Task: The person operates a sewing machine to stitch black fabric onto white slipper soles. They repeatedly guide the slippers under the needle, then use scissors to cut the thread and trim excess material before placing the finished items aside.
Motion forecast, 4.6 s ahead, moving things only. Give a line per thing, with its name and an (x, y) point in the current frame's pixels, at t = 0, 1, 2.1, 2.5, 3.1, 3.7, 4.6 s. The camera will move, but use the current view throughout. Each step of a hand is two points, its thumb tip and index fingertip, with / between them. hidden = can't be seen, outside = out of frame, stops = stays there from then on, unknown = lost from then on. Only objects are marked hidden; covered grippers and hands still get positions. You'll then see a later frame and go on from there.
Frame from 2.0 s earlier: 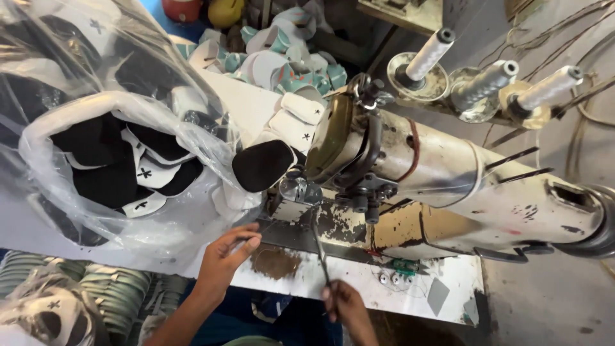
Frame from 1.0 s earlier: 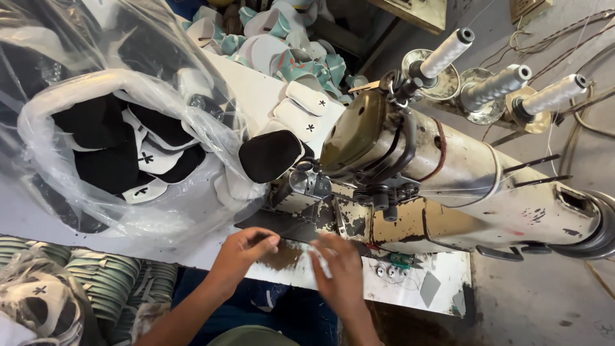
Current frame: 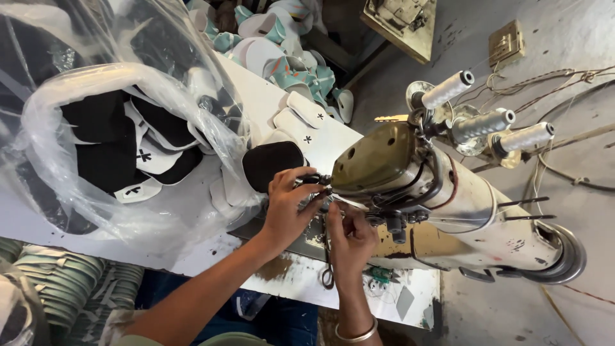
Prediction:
left hand: (320, 200)/(321, 189) (313, 197)/(314, 183) (297, 237)/(297, 228) (305, 205)/(303, 198) (302, 201)/(301, 194) (302, 203)/(299, 194) (307, 202)/(307, 194)
right hand: (334, 208)/(337, 204) (327, 202)/(333, 199) (303, 232)/(304, 221) (327, 205)/(328, 203) (319, 202)/(322, 198) stops

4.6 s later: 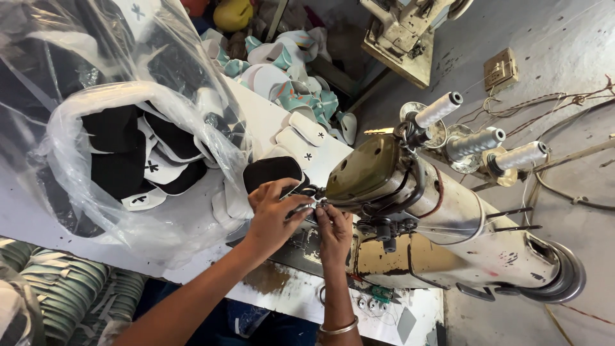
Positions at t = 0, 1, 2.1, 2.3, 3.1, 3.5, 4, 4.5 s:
black and white slipper upper: (272, 174) (272, 174) (273, 174) (279, 173) (281, 204) (278, 210) (276, 208) (278, 205)
left hand: (308, 212)/(308, 203) (312, 212)/(307, 197) (269, 184)/(251, 173) (272, 180)/(265, 172) (279, 224)/(288, 201) (281, 228)/(283, 210) (280, 227)/(282, 208) (280, 223)/(282, 204)
right hand: (319, 213)/(321, 208) (314, 212)/(320, 207) (323, 229)/(316, 227) (341, 233)/(329, 231) (306, 225)/(321, 216) (316, 224)/(321, 222) (314, 220)/(320, 215) (318, 224)/(325, 216)

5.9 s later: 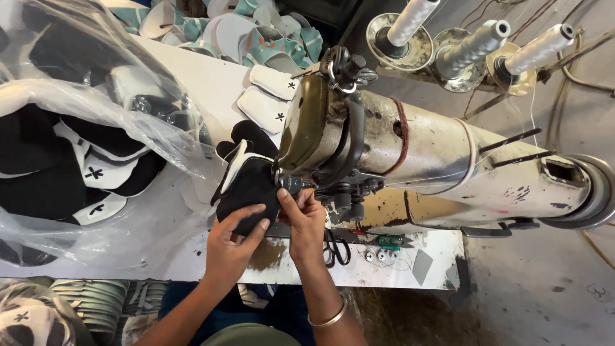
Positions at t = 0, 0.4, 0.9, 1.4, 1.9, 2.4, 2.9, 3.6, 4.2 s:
black and white slipper upper: (249, 195) (249, 182) (253, 163) (263, 153) (262, 161) stops
black and white slipper upper: hidden hidden hidden hidden hidden hidden hidden (189, 188) (224, 260)
left hand: (264, 225)/(261, 209) (265, 210)/(261, 195) (268, 187)/(265, 170) (266, 167)/(273, 153) (250, 234)/(249, 224) outside unknown
right hand: (285, 193)/(300, 206) (282, 196)/(298, 207) (455, 213)/(472, 227) (432, 222)/(453, 226) (399, 251)/(405, 250) (272, 299)/(275, 294) (271, 302)/(274, 299) (252, 307)/(257, 302) (253, 260)/(243, 257)

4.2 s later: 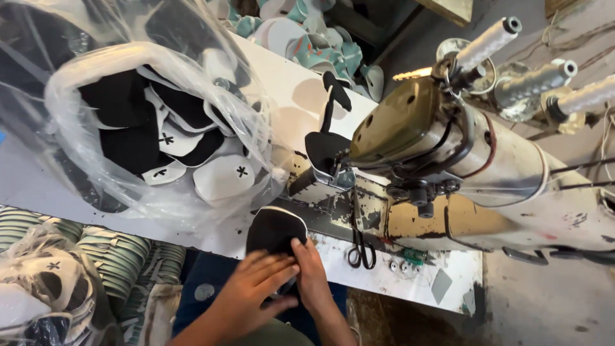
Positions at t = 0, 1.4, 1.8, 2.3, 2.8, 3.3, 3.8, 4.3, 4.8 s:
black and white slipper upper: (276, 237) (304, 234) (309, 205) (307, 187) (312, 171) (314, 157) (294, 167) (295, 175) (301, 187)
left hand: (277, 284)/(288, 264) (322, 260)/(325, 226) (321, 223)/(322, 183) (316, 209)/(325, 171) (318, 192)/(332, 149) (323, 180)/(335, 136) (304, 186)/(290, 159) (297, 186)/(289, 165) (308, 218)/(305, 205)
right hand: (301, 243)/(288, 240) (330, 216)/(329, 210) (340, 189)/(356, 206) (329, 203)/(344, 209) (327, 202)/(340, 206) (333, 192)/(343, 204) (328, 194)/(343, 204) (336, 191)/(348, 204) (332, 198)/(345, 208)

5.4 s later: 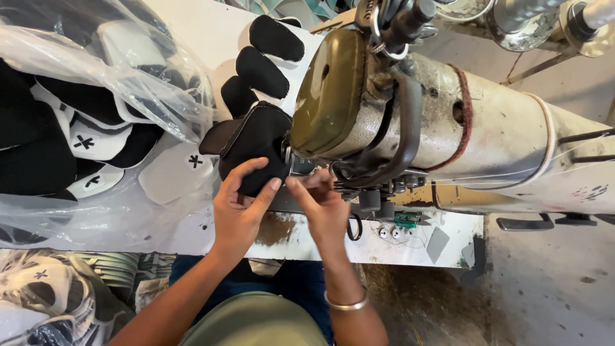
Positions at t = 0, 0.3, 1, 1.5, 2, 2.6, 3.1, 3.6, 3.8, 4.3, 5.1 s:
black and white slipper upper: (256, 147) (264, 136) (275, 118) stops
black and white slipper upper: (175, 172) (175, 172) (133, 197) (220, 257) (231, 267) (223, 296) (219, 274) (213, 281) (216, 275) (227, 264) (233, 276)
left hand: (273, 185)/(264, 162) (276, 165)/(271, 146) (166, 195)/(124, 171) (242, 291)/(232, 257) (225, 280)/(244, 243) (224, 294)/(247, 248) (233, 263)/(238, 240) (234, 269)/(234, 239) (228, 267)/(233, 242) (251, 277)/(256, 259) (255, 289)/(261, 254)
right hand: (301, 181)/(317, 183) (479, 208)/(502, 228) (346, 221)/(355, 216) (276, 229)/(262, 224) (267, 276)/(285, 224) (261, 314)/(261, 276) (262, 286)/(252, 273) (254, 302)/(256, 279) (266, 288)/(275, 261) (266, 274)/(272, 262) (271, 287)/(282, 247)

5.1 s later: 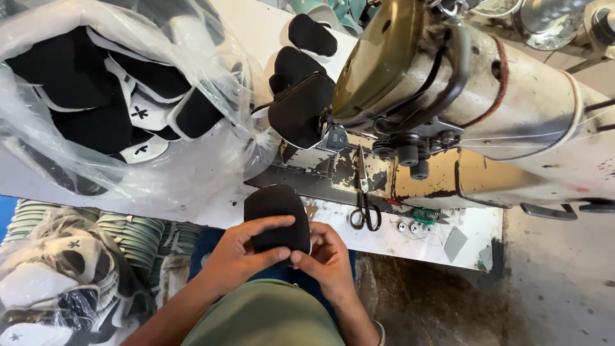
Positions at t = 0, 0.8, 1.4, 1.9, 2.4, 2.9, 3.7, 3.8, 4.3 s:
black and white slipper upper: (277, 222) (298, 154) (296, 128) (295, 113) (282, 124) (291, 146) (299, 119) (300, 113) (309, 108)
left hand: (283, 254)/(290, 223) (318, 181)/(308, 139) (301, 153)/(315, 115) (306, 132)/(308, 97) (278, 127)/(270, 108) (298, 172)/(293, 157) (314, 142)/(309, 121) (313, 136)/(309, 116) (276, 128)/(271, 110)
right hand: (296, 255)/(309, 221) (324, 149)/(341, 160) (315, 163)/(328, 165) (322, 146)/(334, 163) (320, 149)/(336, 161) (322, 151)/(338, 161) (331, 149)/(341, 153) (363, 157)/(378, 158) (493, 203)/(515, 213)

